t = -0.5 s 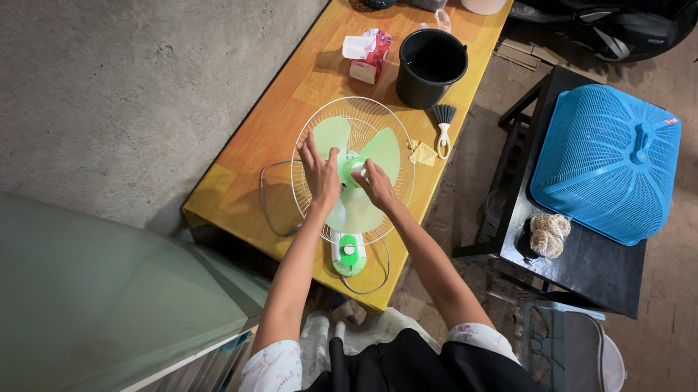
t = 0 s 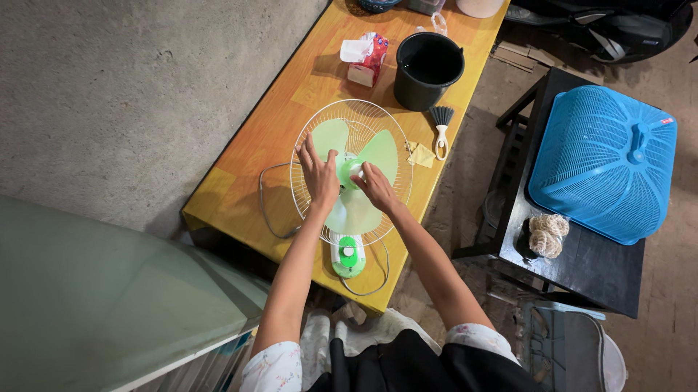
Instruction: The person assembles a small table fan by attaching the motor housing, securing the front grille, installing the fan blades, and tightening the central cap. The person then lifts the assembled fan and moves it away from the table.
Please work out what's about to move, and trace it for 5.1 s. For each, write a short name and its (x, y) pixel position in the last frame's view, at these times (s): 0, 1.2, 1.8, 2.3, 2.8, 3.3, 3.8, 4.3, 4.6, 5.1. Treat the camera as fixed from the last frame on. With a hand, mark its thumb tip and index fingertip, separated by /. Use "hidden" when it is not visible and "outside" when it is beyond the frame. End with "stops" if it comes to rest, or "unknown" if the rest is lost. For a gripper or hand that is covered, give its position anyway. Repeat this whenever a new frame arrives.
green and white table fan with cord: (352, 183) (352, 182) (349, 189) (345, 177) (341, 164) (318, 151) (296, 150) (316, 148) (339, 139) (383, 137)
white central fan cap: (357, 171) (359, 171) (356, 178) (353, 167) (347, 150) (322, 129) (303, 128) (326, 126) (352, 111) (405, 101)
left hand: (326, 167)/(332, 154) (332, 162)/(324, 150) (306, 208)/(292, 199) (345, 216)/(336, 202) (351, 199)/(346, 184) (339, 195)/(329, 189) (317, 198)/(303, 189) (327, 201)/(311, 187) (348, 200)/(329, 183) (384, 198)/(363, 178)
right hand: (351, 177)/(363, 171) (357, 183)/(369, 166) (392, 216)/(415, 209) (411, 202)/(386, 203) (395, 190)/(380, 189) (369, 195)/(365, 196) (362, 212)/(362, 203) (418, 178)/(410, 182) (437, 203)/(427, 196) (508, 188)/(492, 190)

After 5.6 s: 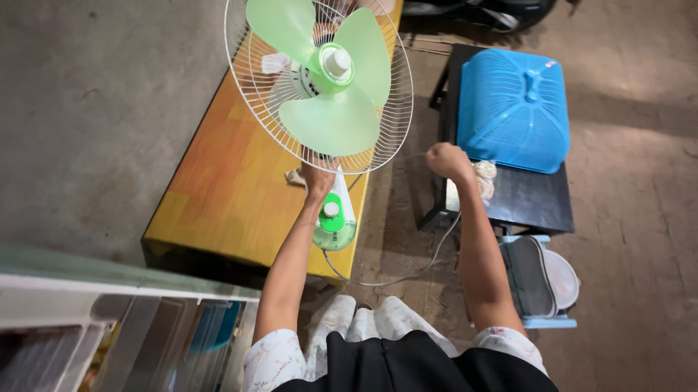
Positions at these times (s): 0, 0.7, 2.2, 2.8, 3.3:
green and white table fan with cord: (328, 96) (436, 110) outside outside outside
white central fan cap: (338, 62) (456, 79) outside outside outside
left hand: (342, 158)/(323, 139) (425, 167)/(419, 154) (632, 224)/(640, 215) (693, 215)/outside outside
right hand: (426, 154)/(430, 153) (568, 175)/(554, 186) outside outside outside

